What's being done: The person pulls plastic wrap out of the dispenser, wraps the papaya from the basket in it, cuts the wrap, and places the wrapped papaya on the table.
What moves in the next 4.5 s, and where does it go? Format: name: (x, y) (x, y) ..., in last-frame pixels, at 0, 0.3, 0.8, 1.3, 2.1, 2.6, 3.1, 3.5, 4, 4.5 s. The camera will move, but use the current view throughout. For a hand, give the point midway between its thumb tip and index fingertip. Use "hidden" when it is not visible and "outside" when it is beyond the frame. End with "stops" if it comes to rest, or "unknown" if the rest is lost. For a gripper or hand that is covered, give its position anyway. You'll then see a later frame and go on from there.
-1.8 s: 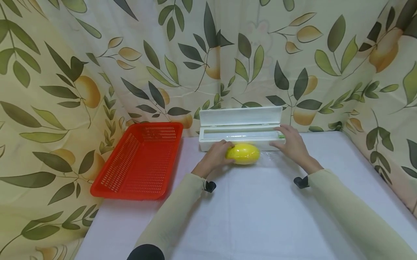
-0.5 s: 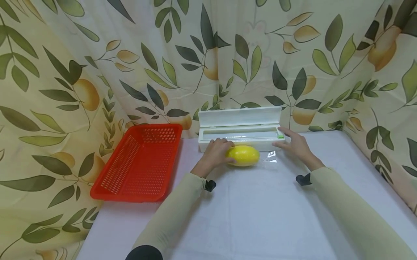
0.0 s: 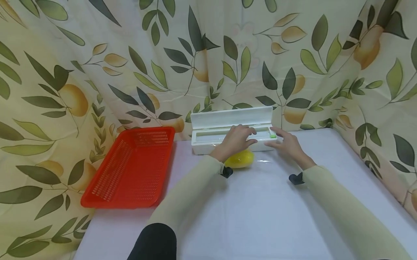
left hand: (264, 138) (275, 135) (282, 136) (280, 138) (270, 137) (246, 139) (220, 141) (213, 141) (203, 141) (207, 140)

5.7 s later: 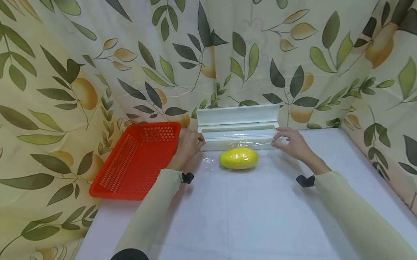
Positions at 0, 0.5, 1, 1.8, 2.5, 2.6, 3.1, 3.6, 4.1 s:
yellow papaya: (239, 158) (239, 163) (239, 166) (239, 168) stops
clear plastic wrap sheet: (238, 153) (236, 156) (234, 158) (235, 164) (237, 168) (236, 168) (233, 170) stops
left hand: (212, 142) (212, 148) (211, 156) (213, 176) stops
right hand: (280, 144) (282, 148) (285, 159) (287, 174) (282, 177) stops

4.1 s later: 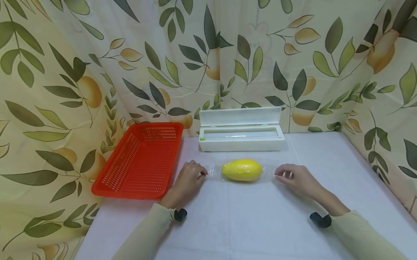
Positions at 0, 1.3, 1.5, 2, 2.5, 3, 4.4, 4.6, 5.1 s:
clear plastic wrap sheet: (242, 171) (246, 169) (247, 171) (245, 181) (245, 184) (245, 183) (243, 179) stops
left hand: (214, 175) (247, 168) (246, 168) (243, 165) (244, 169) (243, 169) (244, 194) (244, 190) (243, 179)
right hand: (283, 176) (252, 159) (253, 160) (257, 167) (258, 172) (258, 171) (261, 198) (262, 192) (263, 178)

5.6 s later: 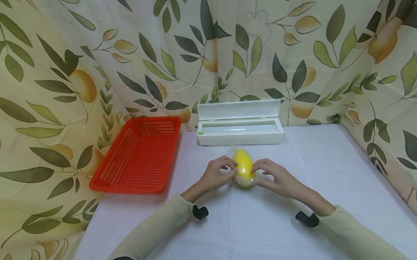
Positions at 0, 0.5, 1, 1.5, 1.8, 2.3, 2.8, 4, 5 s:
left hand: (243, 172) (245, 175) (241, 170) (246, 170) (245, 171) (245, 172) (246, 164) (251, 163) (251, 163)
right hand: (260, 178) (260, 174) (257, 167) (258, 167) (258, 167) (257, 170) (258, 166) (254, 164) (257, 162)

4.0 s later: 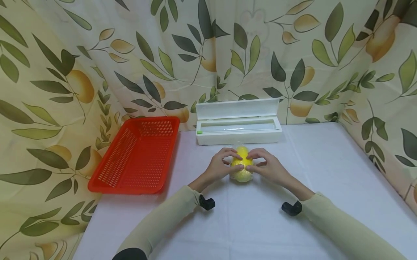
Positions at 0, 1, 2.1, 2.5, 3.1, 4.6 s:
clear plastic wrap sheet: (242, 167) (243, 166) (246, 165) (249, 176) (241, 178) (238, 175)
left hand: (250, 163) (250, 162) (248, 161) (245, 166) (244, 170) (241, 188)
right hand: (253, 163) (256, 161) (276, 147) (271, 154) (257, 176) (253, 187)

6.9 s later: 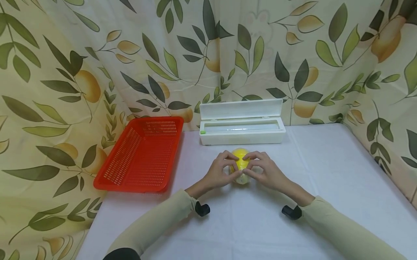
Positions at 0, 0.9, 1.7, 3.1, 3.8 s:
left hand: (246, 174) (245, 172) (241, 177) (244, 165) (242, 163)

